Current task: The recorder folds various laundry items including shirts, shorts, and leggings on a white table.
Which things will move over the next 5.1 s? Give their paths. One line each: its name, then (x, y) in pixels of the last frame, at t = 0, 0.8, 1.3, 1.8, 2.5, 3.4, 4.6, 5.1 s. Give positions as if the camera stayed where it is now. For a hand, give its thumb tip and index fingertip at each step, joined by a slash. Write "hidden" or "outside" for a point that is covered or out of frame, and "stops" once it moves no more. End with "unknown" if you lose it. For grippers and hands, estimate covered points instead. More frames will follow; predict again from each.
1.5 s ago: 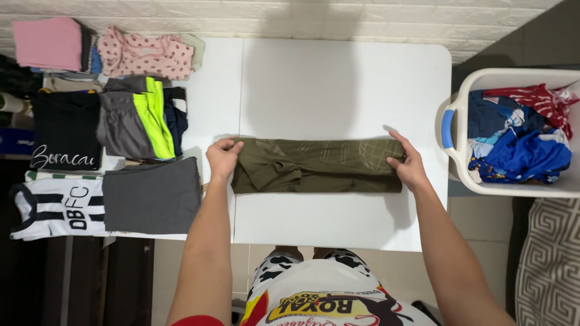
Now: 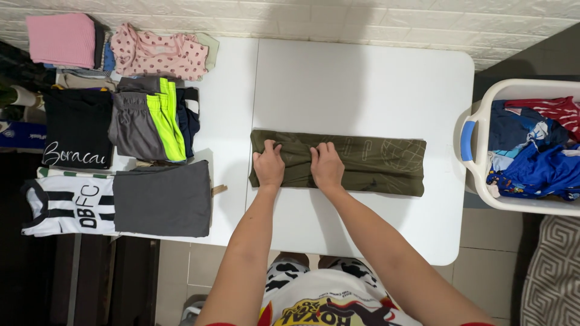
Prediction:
olive green T-shirt: (337, 164) (338, 165) (339, 162) (302, 168) (288, 164) (291, 162) (285, 170) (287, 165)
left hand: (277, 145)/(274, 146) (304, 167)/(297, 144) (316, 195)/(317, 172) (281, 153)/(301, 157) (255, 168)/(247, 142) (261, 145)/(255, 126) (279, 178)/(286, 164) (256, 157)/(241, 136)
right hand: (313, 148)/(318, 152) (344, 160)/(351, 142) (408, 167)/(430, 170) (305, 178)/(304, 166) (308, 204)/(306, 182) (329, 141)/(343, 128) (322, 176)/(317, 163) (310, 162)/(329, 142)

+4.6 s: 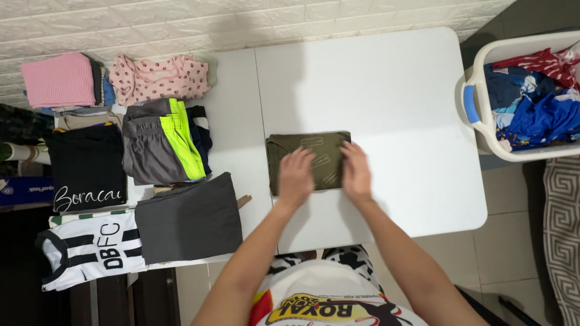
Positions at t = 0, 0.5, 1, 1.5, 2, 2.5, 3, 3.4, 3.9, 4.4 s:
olive green T-shirt: (309, 162) (309, 159) (315, 155) (303, 185) (204, 237) (41, 255) (87, 233) (62, 245) (82, 231) (63, 257)
left hand: (307, 170)/(311, 155) (279, 154)/(261, 136) (285, 168)/(274, 168) (245, 173)/(249, 165) (196, 244)/(187, 222) (53, 262)/(35, 247) (108, 236)/(99, 232) (84, 259)/(62, 272) (102, 218)/(89, 202) (147, 236)/(143, 222)
right hand: (349, 160)/(342, 148) (332, 151)/(347, 128) (317, 141)/(318, 123) (314, 170)/(301, 156) (227, 204)/(208, 193) (97, 221)/(83, 203) (133, 203)/(126, 194) (120, 210)/(96, 194) (108, 236)/(105, 204) (219, 211)/(221, 193)

